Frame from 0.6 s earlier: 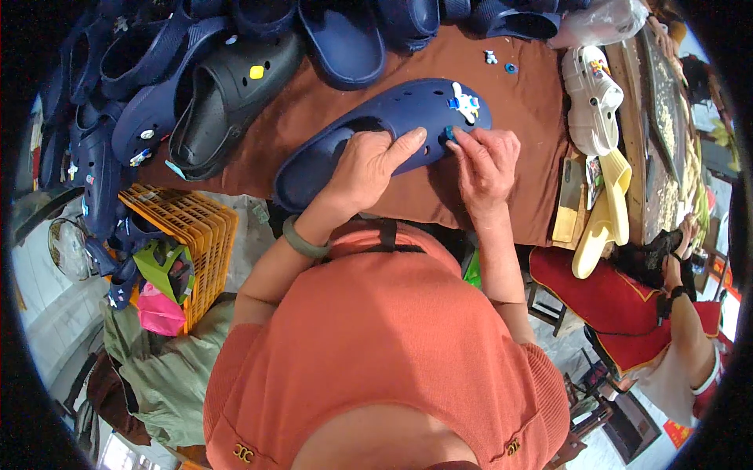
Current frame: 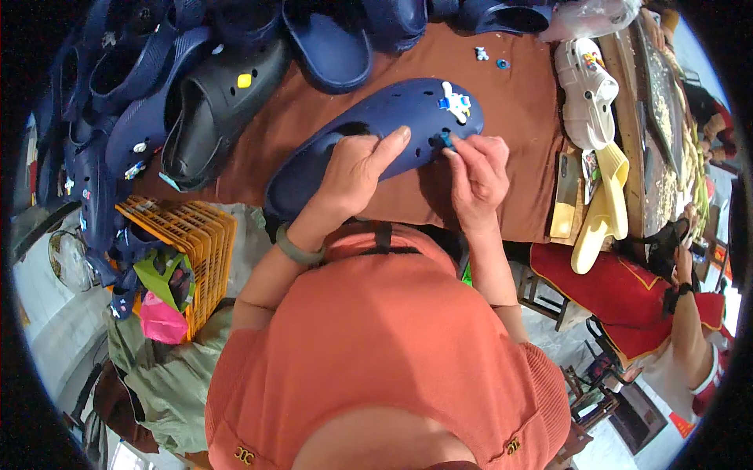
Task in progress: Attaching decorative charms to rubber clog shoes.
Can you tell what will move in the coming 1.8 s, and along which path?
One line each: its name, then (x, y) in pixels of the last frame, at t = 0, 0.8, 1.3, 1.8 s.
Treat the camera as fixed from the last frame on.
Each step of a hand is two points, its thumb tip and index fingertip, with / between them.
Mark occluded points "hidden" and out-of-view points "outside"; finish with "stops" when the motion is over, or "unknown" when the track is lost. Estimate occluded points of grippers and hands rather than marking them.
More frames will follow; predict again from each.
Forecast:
small round blue charm: (446, 140) (417, 150) stops
small round blue charm: (501, 63) (501, 63) (497, 72) (493, 80)
left hand: (402, 132)/(387, 162) (422, 157)/(392, 158) (418, 156)/(394, 155) (419, 153)/(404, 146)
right hand: (440, 155)/(449, 142) (426, 188)/(422, 157) (501, 61)/(505, 55) (498, 85)/(498, 78)

